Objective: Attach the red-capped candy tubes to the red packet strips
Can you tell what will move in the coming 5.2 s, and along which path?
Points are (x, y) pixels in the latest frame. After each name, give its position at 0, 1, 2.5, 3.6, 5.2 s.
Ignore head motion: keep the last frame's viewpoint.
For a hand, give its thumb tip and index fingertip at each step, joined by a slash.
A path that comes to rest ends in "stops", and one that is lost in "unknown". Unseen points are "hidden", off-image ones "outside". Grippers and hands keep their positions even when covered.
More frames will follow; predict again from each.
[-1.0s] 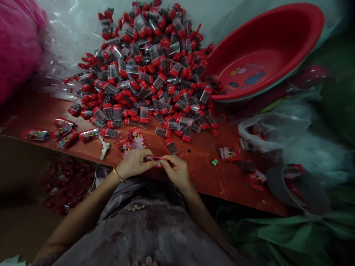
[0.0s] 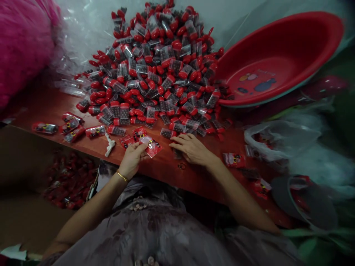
red-capped candy tube: (176, 151) (165, 151) (162, 153) (169, 152) hidden
red cartoon packet sleeve: (151, 146) (150, 144) (148, 140) (159, 144) hidden
left hand: (152, 142)/(149, 146) (158, 146)/(154, 147) (154, 143)/(154, 143) (168, 149)/(163, 149) unknown
right hand: (182, 150)/(170, 145) (160, 149)/(160, 155) (165, 157)/(166, 159) (166, 155)/(165, 151) (169, 140)/(167, 132)

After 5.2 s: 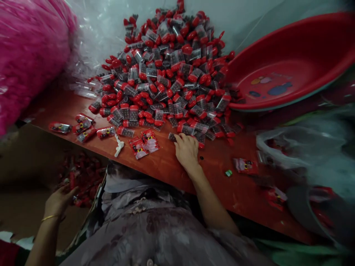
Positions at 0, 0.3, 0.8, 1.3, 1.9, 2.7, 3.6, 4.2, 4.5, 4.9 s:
red-capped candy tube: (174, 137) (177, 139) (181, 143) (181, 143) (181, 143) (181, 149) (182, 156) (179, 154) stops
red cartoon packet sleeve: (150, 141) (150, 141) (150, 141) (155, 140) (157, 143) (163, 145) (165, 145) (165, 140) (166, 143) (168, 140)
right hand: (177, 143)/(175, 135) (163, 147)/(162, 140) (153, 139)/(150, 137) (159, 139)/(158, 134) (167, 141)/(164, 140) (178, 152)/(180, 149) (177, 157)/(175, 155) (175, 155)/(170, 153) unknown

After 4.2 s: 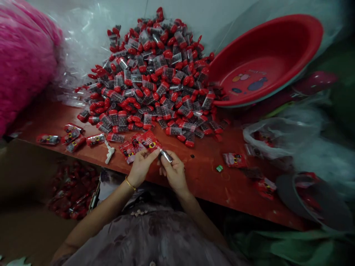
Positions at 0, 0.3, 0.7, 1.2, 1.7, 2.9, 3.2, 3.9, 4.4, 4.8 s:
red-capped candy tube: (165, 155) (165, 155) (165, 155) (161, 156) (164, 158) (159, 157) (151, 155) hidden hidden hidden
red cartoon packet sleeve: (151, 143) (153, 145) (154, 142) (148, 145) (154, 146) (148, 148) (145, 150) hidden hidden hidden
left hand: (160, 149)/(160, 152) (165, 152)/(164, 153) (161, 154)/(159, 161) (158, 146)/(159, 149) (164, 151)/(168, 153) (161, 149)/(160, 150) (156, 156)/(159, 157) (95, 163)/(97, 157) (115, 153)/(114, 147) (140, 142)/(141, 144)

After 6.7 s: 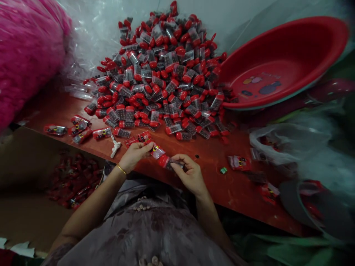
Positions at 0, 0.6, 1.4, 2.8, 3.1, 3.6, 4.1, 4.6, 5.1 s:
red-capped candy tube: (170, 163) (171, 164) (167, 151) (148, 151) (70, 164) hidden hidden hidden hidden
red cartoon packet sleeve: (157, 151) (157, 153) (156, 144) (140, 148) (66, 165) hidden hidden hidden hidden
red-capped candy tube: (184, 136) (184, 136) (184, 136) (184, 136) (183, 135) (169, 139) (169, 139) (169, 139) (164, 144)
left hand: (157, 143)/(157, 148) (161, 148)/(159, 153) (164, 147)/(163, 150) (153, 148)/(157, 152) (73, 163)/(82, 159) (133, 150)/(134, 146) (148, 136)/(148, 143) (152, 138)/(150, 140) (146, 135)/(143, 139)
right hand: (172, 163)/(171, 161) (172, 164)/(172, 161) (171, 155)/(169, 155) (148, 155)/(151, 163) (175, 139)/(179, 133) (148, 144)/(146, 139) (151, 143)/(153, 132) (154, 140)/(151, 144) (167, 148)/(163, 136)

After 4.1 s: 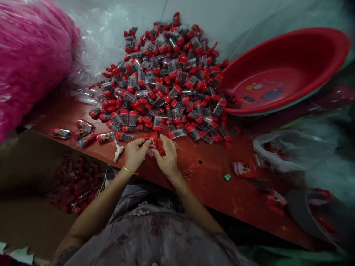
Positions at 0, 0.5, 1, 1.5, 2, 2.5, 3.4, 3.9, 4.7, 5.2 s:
red-capped candy tube: (174, 145) (174, 145) (167, 149) (172, 163) (168, 161) (166, 156) (133, 158) hidden hidden hidden
red cartoon packet sleeve: (151, 144) (154, 145) (150, 145) (156, 145) (157, 147) (150, 148) (128, 154) hidden hidden hidden
red cartoon packet sleeve: hidden hidden hidden hidden hidden hidden (147, 146) (147, 146) (155, 146) (151, 145)
left hand: (151, 141)/(151, 148) (156, 143)/(153, 145) (150, 140)/(146, 144) (156, 143)/(153, 147) (162, 149)/(158, 149) (165, 150)/(163, 149) (140, 157)/(143, 156) (106, 159)/(107, 156) (157, 142)/(156, 146) (152, 138)/(147, 144)
right hand: (154, 148)/(156, 137) (157, 145)/(154, 149) (170, 153)/(166, 141) (178, 166)/(172, 164) (172, 161)/(168, 161) (166, 159)/(161, 157) (146, 159)/(150, 156) (152, 151)/(147, 147) (160, 144)/(159, 151) (172, 136)/(172, 130)

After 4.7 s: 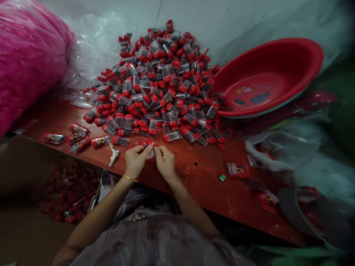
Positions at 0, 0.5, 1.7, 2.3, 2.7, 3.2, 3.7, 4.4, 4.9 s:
red-capped candy tube: (172, 136) (171, 136) (163, 164) (166, 163) (166, 161) (168, 162) (165, 166) (166, 159) (167, 163)
red cartoon packet sleeve: (150, 150) (147, 148) (154, 154) (157, 154) (156, 150) (153, 150) (156, 154) (154, 150) (154, 152)
left hand: (152, 146)/(152, 150) (147, 142)/(143, 148) (156, 151)/(155, 153) (158, 150)/(157, 157) (160, 151)/(158, 150) (154, 146)/(152, 149) (160, 152)/(159, 153) (164, 154)/(161, 158) (168, 158)/(169, 160)
right hand: (156, 147)/(154, 155) (167, 139)/(167, 133) (163, 162)/(160, 159) (164, 163)/(162, 160) (165, 164)/(165, 160) (171, 166)/(166, 156) (169, 165)/(163, 162) (166, 162)/(163, 162) (165, 165)/(161, 165)

